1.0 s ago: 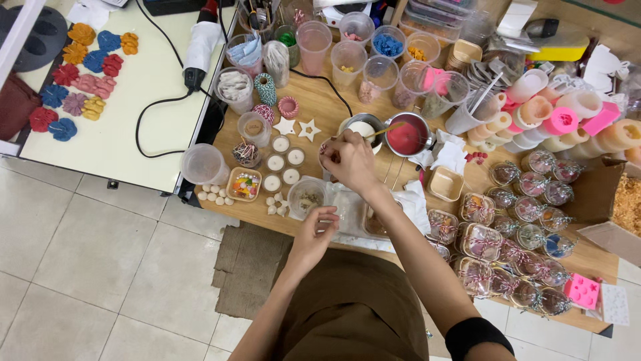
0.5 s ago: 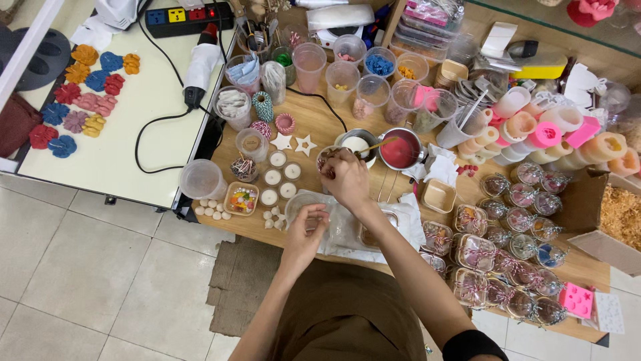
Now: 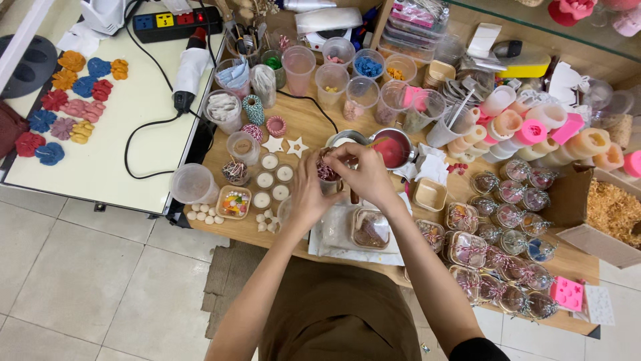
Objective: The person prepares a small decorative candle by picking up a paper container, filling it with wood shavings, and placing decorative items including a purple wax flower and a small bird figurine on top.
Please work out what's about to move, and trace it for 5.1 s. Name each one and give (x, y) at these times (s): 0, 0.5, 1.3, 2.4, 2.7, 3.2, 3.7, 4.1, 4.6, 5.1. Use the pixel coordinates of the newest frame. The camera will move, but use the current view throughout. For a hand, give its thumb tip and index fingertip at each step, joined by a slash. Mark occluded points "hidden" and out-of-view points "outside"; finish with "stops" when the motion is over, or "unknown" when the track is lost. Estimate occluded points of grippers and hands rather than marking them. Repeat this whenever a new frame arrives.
red and white striped twine: (327, 170) (368, 144) hidden (425, 206) (415, 199) (390, 216) (401, 214) (390, 213) (399, 200) (427, 207)
left hand: (342, 193)/(316, 149) (335, 189)/(317, 151) (308, 172)/(307, 193) (406, 208)/(407, 197) (388, 196)/(391, 187) (389, 206)/(393, 195) (389, 228)/(387, 224) (339, 197)/(334, 219) (291, 202)/(281, 223) (208, 235)/(205, 253)
right hand: (330, 161)/(333, 158) (395, 119)/(397, 118) (483, 151)/(480, 151) (478, 179)/(475, 184) (480, 178)/(475, 177) (397, 217)/(397, 203) (414, 217)/(418, 205) (436, 220)/(439, 211) (497, 196)/(493, 194) (613, 183)/(617, 206)

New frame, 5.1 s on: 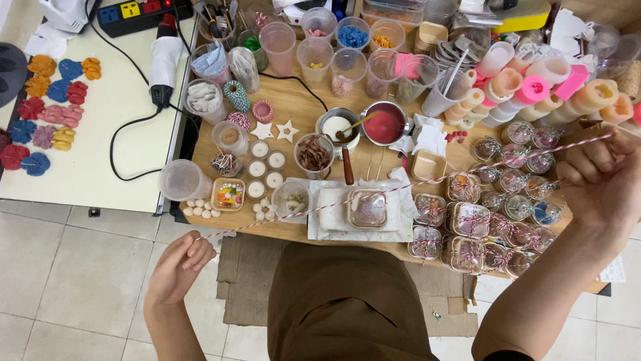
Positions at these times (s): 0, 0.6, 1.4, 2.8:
red and white striped twine: (411, 185) (392, 188) (406, 224) (358, 235)
left hand: (189, 233)/(188, 252) (324, 208)/(340, 210) (375, 234)/(391, 246) (318, 259)/(315, 253)
right hand: (611, 140)/(614, 166) (465, 166)/(460, 174) (444, 154)/(446, 165) (389, 224)/(382, 214)

